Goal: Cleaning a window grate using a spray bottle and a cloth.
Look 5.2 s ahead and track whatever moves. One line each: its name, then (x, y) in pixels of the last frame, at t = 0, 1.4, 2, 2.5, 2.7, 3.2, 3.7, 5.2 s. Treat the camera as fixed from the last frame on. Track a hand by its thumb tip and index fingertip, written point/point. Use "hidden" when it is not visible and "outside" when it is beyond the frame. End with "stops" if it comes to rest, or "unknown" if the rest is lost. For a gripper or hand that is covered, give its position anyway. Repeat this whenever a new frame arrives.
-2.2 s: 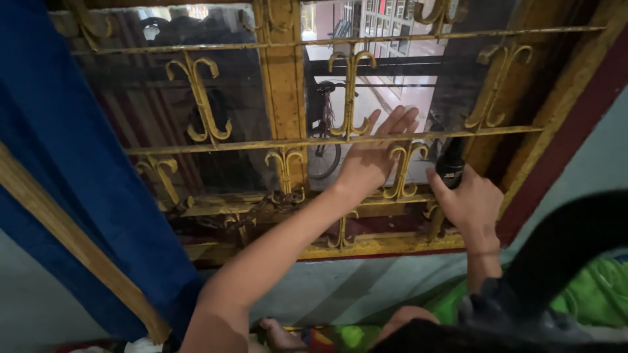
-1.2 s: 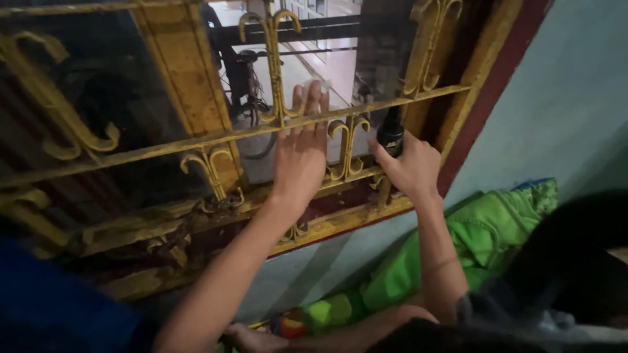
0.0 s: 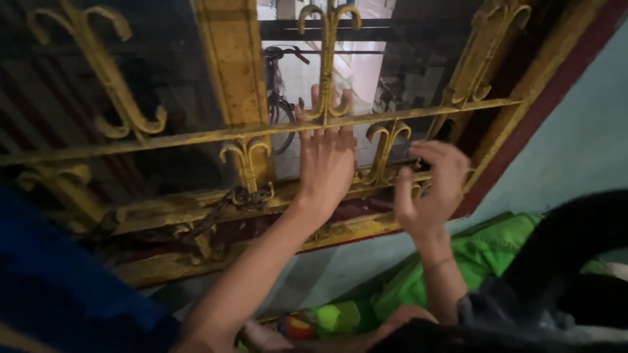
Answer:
small white cloth: (334, 101) (363, 83) (345, 87) (317, 133) (328, 165) (326, 164) (355, 192) (358, 198)
left hand: (353, 139)/(345, 89) (369, 121)/(377, 80) (334, 132)/(355, 87) (357, 159)/(330, 99) (351, 184)/(312, 136) (328, 171)/(307, 135) (339, 176)/(329, 147) (353, 182)/(354, 175)
right hand: (406, 165)/(415, 150) (374, 173)/(387, 163) (371, 174)/(388, 168) (377, 174)/(386, 158) (389, 172)/(398, 146) (373, 188)/(386, 168) (366, 206)/(366, 192) (370, 206)/(378, 181)

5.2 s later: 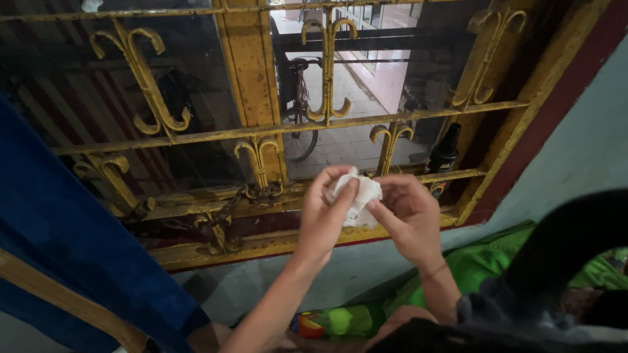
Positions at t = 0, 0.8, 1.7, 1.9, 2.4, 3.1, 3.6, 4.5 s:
small white cloth: (358, 196) (436, 166) (392, 109) (388, 103) (399, 85) (371, 78) (357, 90) (390, 69)
left hand: (353, 181)/(355, 175) (346, 187)/(335, 159) (323, 190)/(320, 174) (325, 190)/(322, 175) (339, 180)/(333, 172) (343, 122)/(319, 84) (335, 117)/(308, 98) (322, 120)/(305, 96)
right hand: (370, 204)/(378, 182) (440, 158)/(450, 153) (384, 111)/(396, 113) (383, 113)/(397, 103) (373, 133)/(393, 85) (355, 107)/(354, 82) (350, 130)/(344, 106) (375, 110)/(367, 73)

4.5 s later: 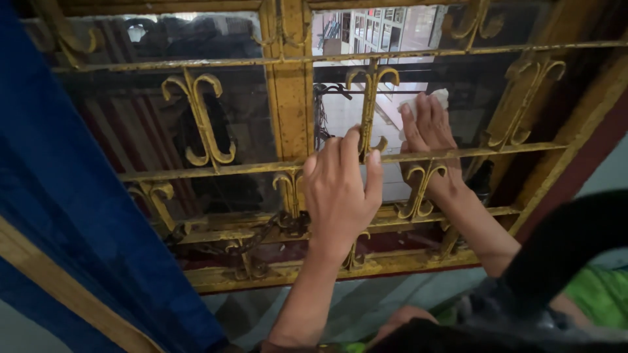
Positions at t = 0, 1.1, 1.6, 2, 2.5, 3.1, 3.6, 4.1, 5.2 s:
small white cloth: (430, 103) hidden hidden hidden (423, 107) (445, 94) (415, 109) hidden (405, 109)
left hand: (374, 151)/(357, 129) (374, 152)/(356, 123) (376, 153)/(358, 123) (377, 153)/(359, 122) (380, 156)/(360, 125) (380, 158)/(361, 125) stops
right hand: (412, 140)/(408, 107) (377, 188)/(366, 174) (375, 186)/(361, 173) (373, 176)/(360, 160) (409, 126)/(397, 111) (434, 124)/(423, 94) (404, 134)/(396, 111) (371, 173)/(357, 147) (399, 132)/(386, 114)

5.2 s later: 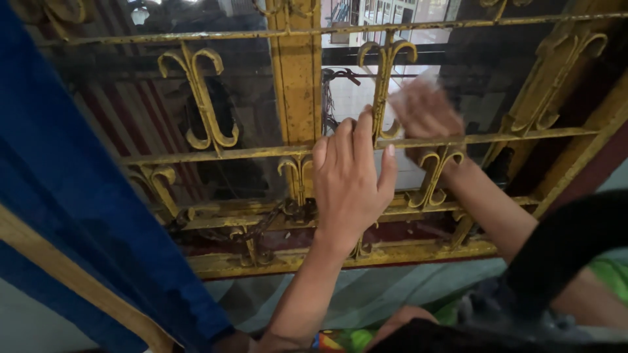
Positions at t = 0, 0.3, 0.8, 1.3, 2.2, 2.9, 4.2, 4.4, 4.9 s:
small white cloth: (414, 92) (447, 73) (414, 82) (372, 112) hidden hidden hidden hidden hidden
left hand: (389, 147)/(366, 110) (389, 147)/(365, 108) (389, 151)/(366, 112) (387, 150)/(358, 107) (388, 149)/(356, 102) (386, 151)/(359, 105) (513, 159)/(514, 146) (494, 156)/(500, 153) (527, 161)/(527, 153)
right hand: (407, 117)/(394, 98) (438, 104)/(421, 72) (396, 115)/(388, 92) (369, 147)/(356, 131) (407, 173)/(385, 159) (427, 177)/(398, 164) (450, 155)/(412, 144) (455, 160)/(418, 147) (455, 170)/(429, 153)

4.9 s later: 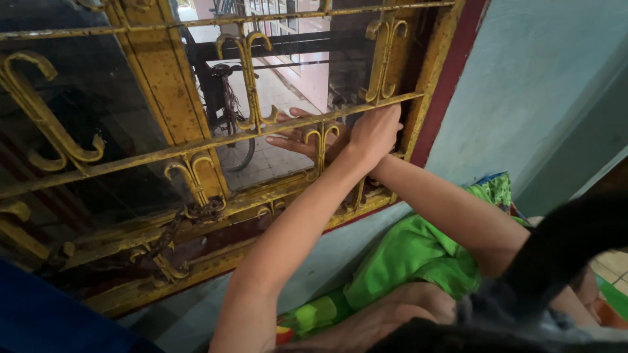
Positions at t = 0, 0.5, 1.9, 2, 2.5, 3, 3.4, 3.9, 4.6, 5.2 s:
small white cloth: hidden (295, 106) hidden hidden (284, 97) (249, 122) (231, 114) (278, 96) (243, 132) (290, 71)
left hand: (393, 125)/(391, 118) (320, 169)/(320, 165) (280, 160)/(276, 164) (279, 159)/(274, 166) (284, 165)/(289, 122) (288, 162)/(265, 118) (277, 155)/(235, 111) (289, 144)/(274, 94) (280, 171)/(256, 133) (286, 122)/(289, 73)
right hand: (343, 144)/(318, 133) (304, 142)/(280, 128) (296, 150)/(258, 143) (293, 150)/(262, 141) (282, 132)/(293, 88) (346, 78)/(364, 38) (362, 133)/(350, 126) (358, 117)/(336, 103) (357, 103)/(348, 119) (359, 104)/(349, 120)

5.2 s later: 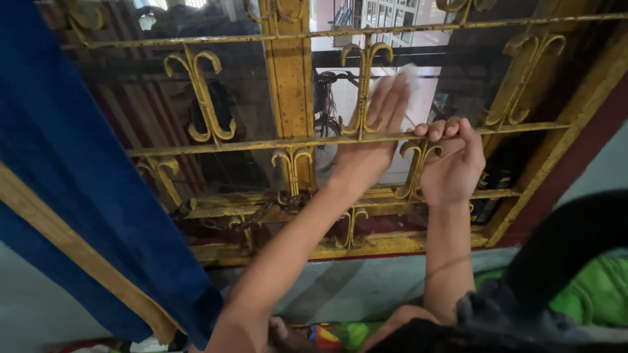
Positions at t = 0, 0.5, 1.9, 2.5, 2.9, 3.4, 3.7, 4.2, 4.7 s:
small white cloth: (401, 81) (419, 70) (397, 121) (388, 128) (336, 151) (345, 151) (351, 148) (412, 78) (373, 130)
left hand: (385, 128)/(400, 83) (399, 114)/(422, 70) (392, 154)/(412, 128) (379, 170)/(395, 131) (380, 182)/(356, 143) (383, 184)/(358, 147) (386, 175)/(364, 140) (415, 128)/(413, 78) (382, 173)/(385, 128)

